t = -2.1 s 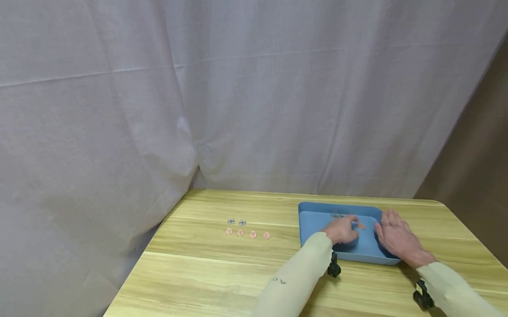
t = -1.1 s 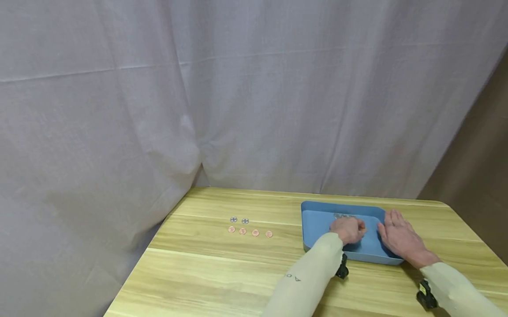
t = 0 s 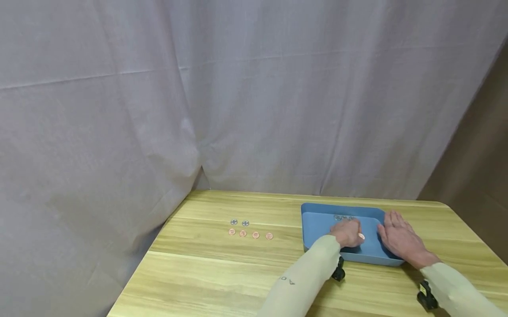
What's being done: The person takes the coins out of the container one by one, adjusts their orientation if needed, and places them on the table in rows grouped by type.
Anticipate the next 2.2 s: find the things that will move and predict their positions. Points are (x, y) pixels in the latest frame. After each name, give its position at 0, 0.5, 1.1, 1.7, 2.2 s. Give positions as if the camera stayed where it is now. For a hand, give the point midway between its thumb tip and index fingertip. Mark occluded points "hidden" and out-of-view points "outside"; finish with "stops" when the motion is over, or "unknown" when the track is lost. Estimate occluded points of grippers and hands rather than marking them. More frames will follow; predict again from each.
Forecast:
copper coin: (361, 236) (356, 234) (349, 231) (341, 231) (323, 223)
left hand: (368, 236) (371, 236) (360, 230) (351, 228) (333, 221)

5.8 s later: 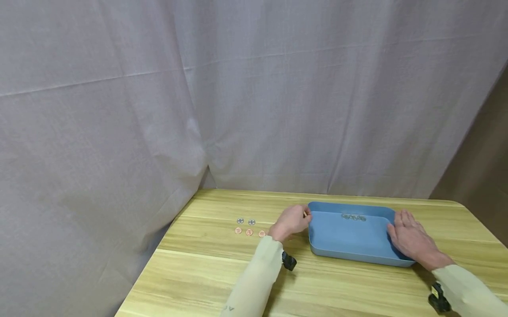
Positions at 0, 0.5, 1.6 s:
left hand: (319, 216) (334, 213) (349, 215)

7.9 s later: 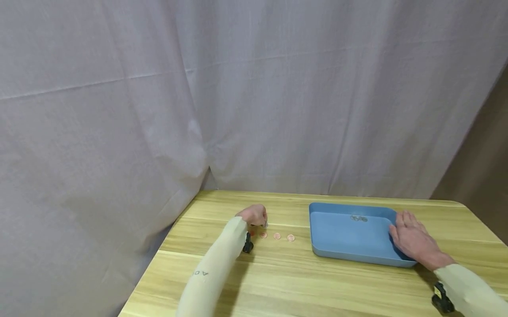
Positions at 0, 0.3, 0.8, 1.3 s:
left hand: (274, 224) (275, 219) (289, 211) (306, 203)

